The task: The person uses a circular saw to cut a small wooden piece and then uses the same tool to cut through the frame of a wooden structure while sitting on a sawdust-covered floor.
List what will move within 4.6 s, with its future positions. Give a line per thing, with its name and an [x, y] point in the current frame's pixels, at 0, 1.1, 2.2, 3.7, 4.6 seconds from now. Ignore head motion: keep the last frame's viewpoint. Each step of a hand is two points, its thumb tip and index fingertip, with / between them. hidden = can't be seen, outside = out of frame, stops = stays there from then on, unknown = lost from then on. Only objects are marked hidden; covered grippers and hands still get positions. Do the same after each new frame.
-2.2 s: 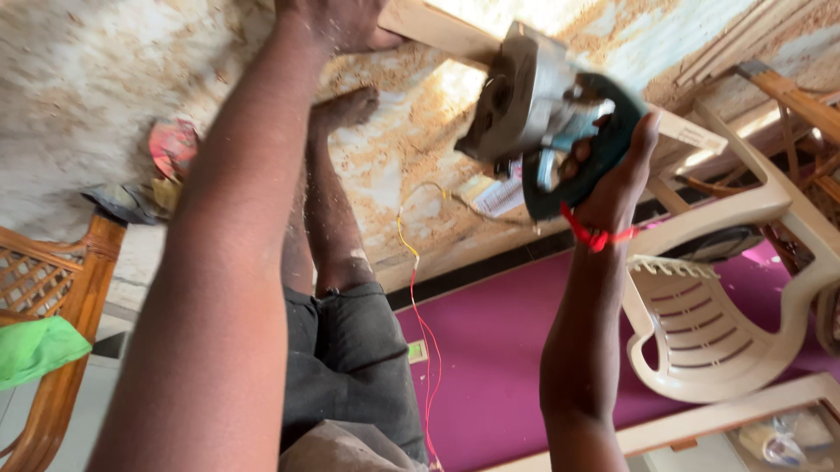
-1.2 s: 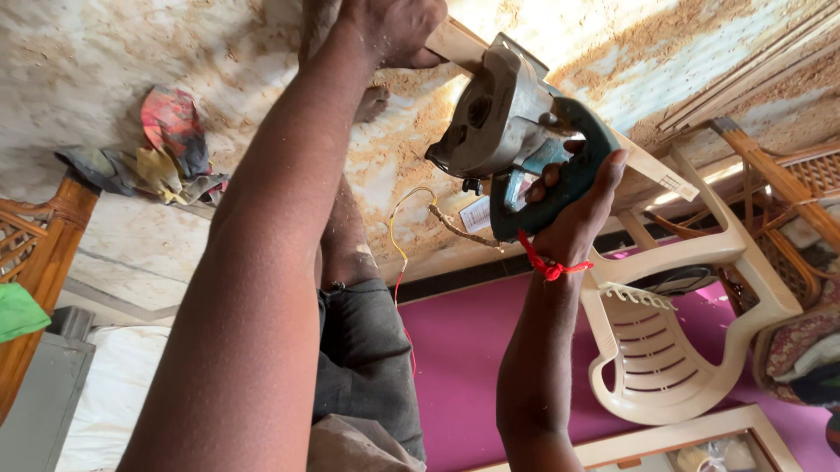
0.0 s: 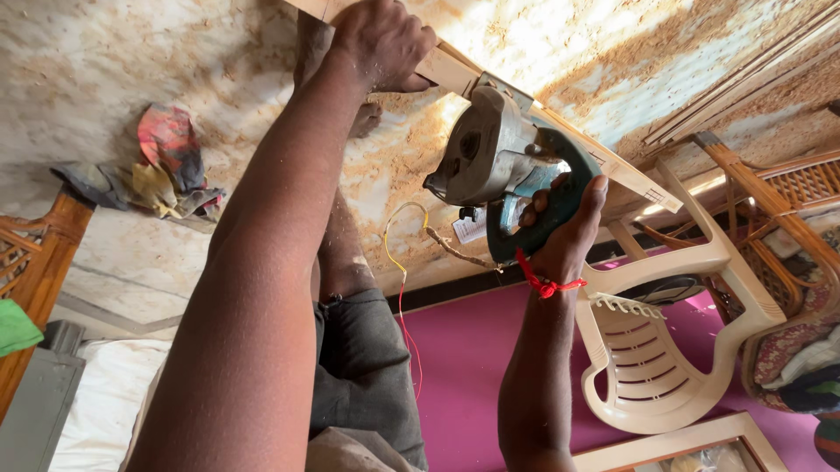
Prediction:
teal and silver circular saw: [512, 168] [527, 151] [539, 159] [468, 245] [463, 227]
light wooden frame with notched edge: [462, 76] [464, 84] [473, 88] [452, 121] [435, 115]
left hand: [420, 65]/[390, 41] [411, 46]/[397, 43] [422, 91]/[389, 44] [340, 135]/[388, 94] [349, 135]/[385, 101]
right hand: [610, 184]/[558, 185] [629, 169]/[574, 165] [642, 174]/[588, 170] [472, 281]/[471, 271] [460, 265]/[461, 258]

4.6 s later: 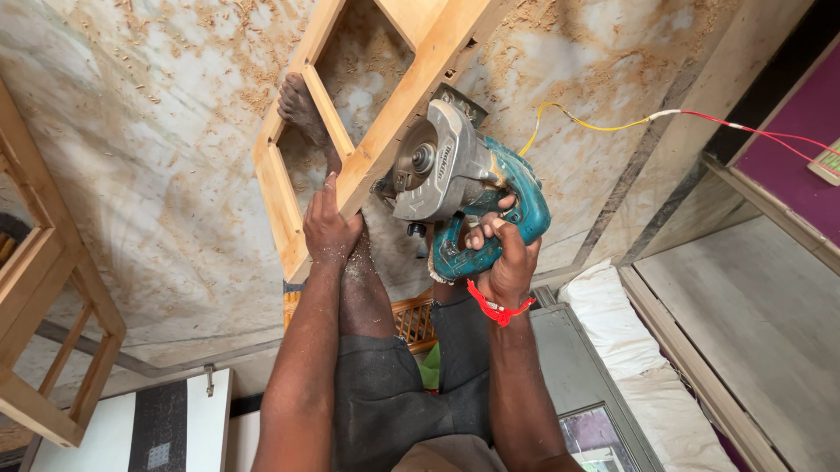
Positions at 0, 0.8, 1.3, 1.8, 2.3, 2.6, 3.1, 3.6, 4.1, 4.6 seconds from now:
teal and silver circular saw: [462, 184] [464, 184] [464, 182] [465, 180] [476, 173] [486, 163] [526, 215] [410, 269] [194, 285] [188, 269]
light wooden frame with notched edge: [387, 76] [386, 75] [385, 70] [385, 67] [389, 64] [392, 60] [374, 44] outside [207, 81] [189, 142]
left hand: [349, 214]/[332, 172] [349, 209]/[334, 172] [351, 208]/[334, 171] [350, 209]/[333, 174] [349, 214]/[332, 176] [351, 211]/[334, 173] [246, 242]/[252, 237] [208, 215]/[221, 206] [183, 177]/[209, 182] [172, 164]/[198, 166]
right hand: [500, 221]/[506, 202] [499, 223]/[506, 210] [501, 221]/[506, 201] [502, 225]/[508, 210] [515, 215]/[522, 199] [529, 204]/[534, 182] [578, 246]/[577, 215] [453, 309]/[450, 263] [147, 309]/[193, 279] [100, 292]/[164, 269]

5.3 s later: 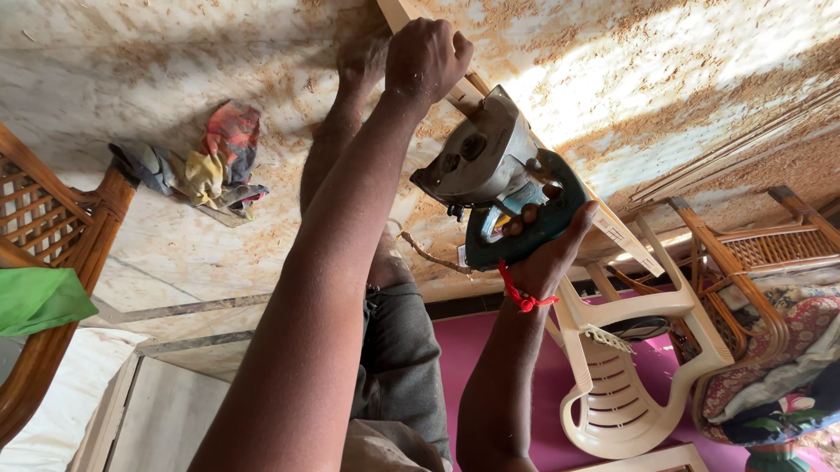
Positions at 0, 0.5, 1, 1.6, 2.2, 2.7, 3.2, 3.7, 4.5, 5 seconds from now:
teal and silver circular saw: [499, 177] [503, 167] [505, 170] [522, 217] [527, 202] [530, 196] [528, 199] [532, 197] stops
light wooden frame with notched edge: [535, 142] [534, 134] [538, 137] [551, 160] [562, 159] [561, 160] [559, 159] [564, 161] stops
right hand: [599, 210]/[549, 190] [605, 202]/[554, 186] [604, 212]/[554, 196] [610, 254]/[564, 239] [612, 243]/[565, 225] [617, 237]/[570, 219] [617, 239]/[571, 224] [622, 237]/[575, 221] [621, 238]/[574, 225] [623, 236]/[576, 215]

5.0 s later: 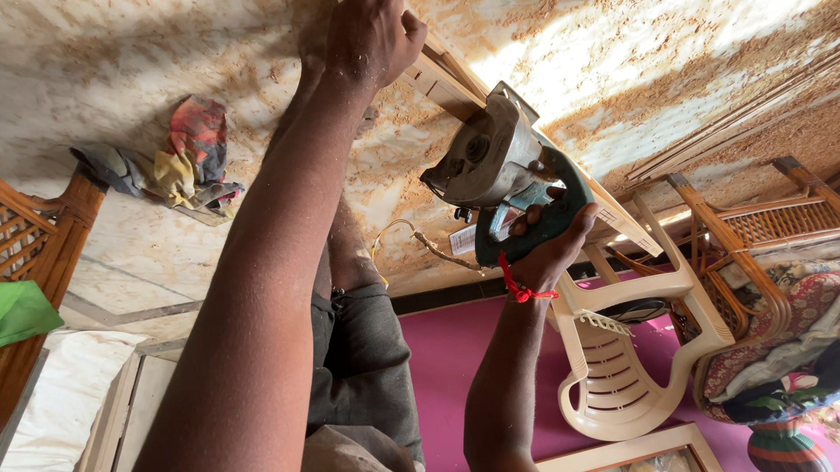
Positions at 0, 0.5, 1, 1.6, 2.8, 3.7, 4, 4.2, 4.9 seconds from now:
teal and silver circular saw: [505, 173] [487, 185] [487, 171] [494, 164] [483, 160] [467, 221] [461, 259] [459, 259] [449, 252]
light wooden frame with notched edge: [541, 136] [531, 136] [533, 132] [534, 128] [526, 128] [539, 150] [527, 163] [514, 161] [405, 126]
left hand: [404, 11]/[386, 10] [404, 7]/[385, 17] [404, 9]/[384, 24] [405, 12]/[385, 24] [410, 10]/[392, 23] [392, 17]/[379, 19] [359, 27]/[343, 14] [340, 32]/[319, 24] [364, 80]/[332, 37]
right hand: [600, 213]/[551, 193] [580, 223]/[534, 211] [585, 214]/[537, 198] [596, 204]/[545, 192] [587, 198]/[533, 182] [505, 262]/[502, 241] [481, 301]/[484, 281] [471, 302]/[475, 284] [448, 287]/[447, 281]

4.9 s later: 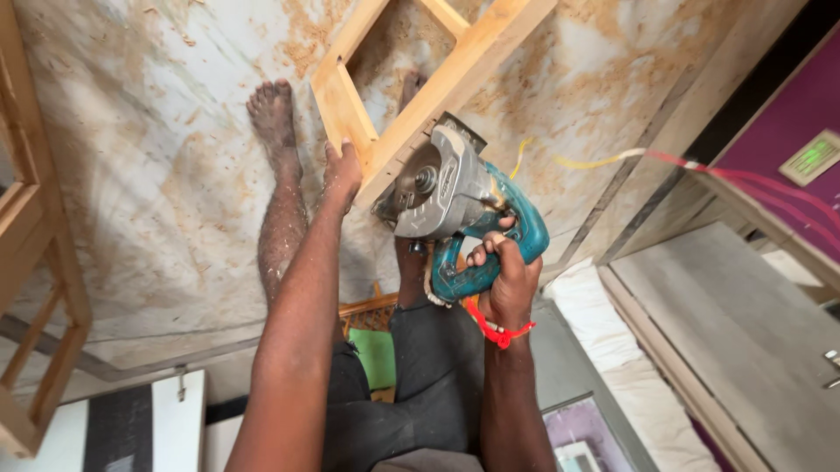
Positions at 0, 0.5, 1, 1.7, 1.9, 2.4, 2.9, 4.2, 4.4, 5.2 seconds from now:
teal and silver circular saw: [459, 207] [462, 198] [465, 193] [463, 186] [465, 179] [474, 175] [472, 181] [457, 187] [462, 184] [510, 206]
light wooden frame with notched edge: [427, 68] [413, 79] [412, 83] [412, 71] [414, 70] [419, 73] [414, 75] [409, 72] [415, 67] [412, 31]
left hand: [346, 137]/[324, 140] [350, 136]/[327, 138] [350, 136]/[326, 138] [347, 134]/[322, 136] [349, 134]/[323, 136] [349, 139]/[323, 141] [343, 140]/[317, 142] [340, 137]/[313, 138] [341, 136]/[314, 137] [319, 147]/[313, 152]
right hand: [498, 234]/[505, 219] [495, 232]/[503, 218] [495, 228]/[505, 214] [494, 222]/[503, 212] [498, 219]/[507, 210] [509, 212]/[516, 202] [511, 210]/[514, 195] [489, 225]/[496, 217] [494, 222]/[501, 215] [574, 228]/[561, 215]

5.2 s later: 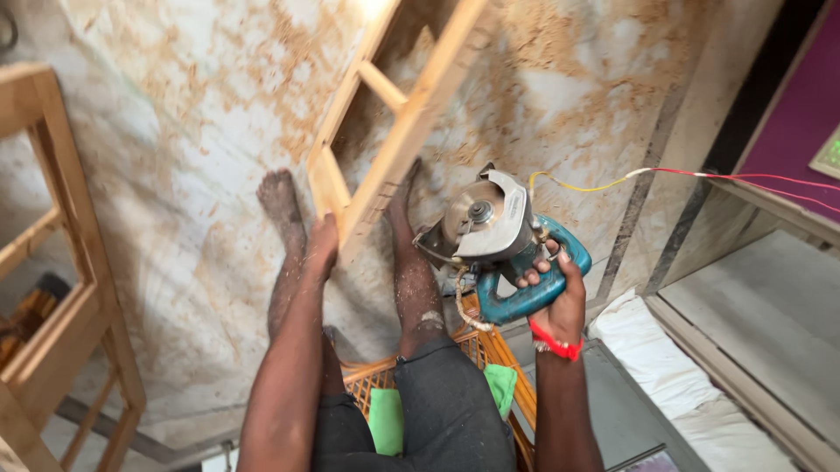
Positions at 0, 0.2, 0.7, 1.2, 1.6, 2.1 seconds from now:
teal and silver circular saw: [499, 243] [522, 235] [504, 207] [506, 127] [503, 130] [496, 129]
light wooden frame with notched edge: [396, 98] [393, 91] [386, 71] [402, 66] stops
left hand: [328, 212]/[327, 216] [325, 214]/[321, 209] [344, 244]/[323, 201] [356, 247]/[336, 197] [361, 243]/[341, 194] [362, 244]/[343, 197]
right hand: [563, 256]/[550, 245] [575, 244]/[564, 240] [549, 216]/[544, 197] [553, 130]/[550, 115] [550, 143]/[550, 129] [544, 147]/[545, 140]

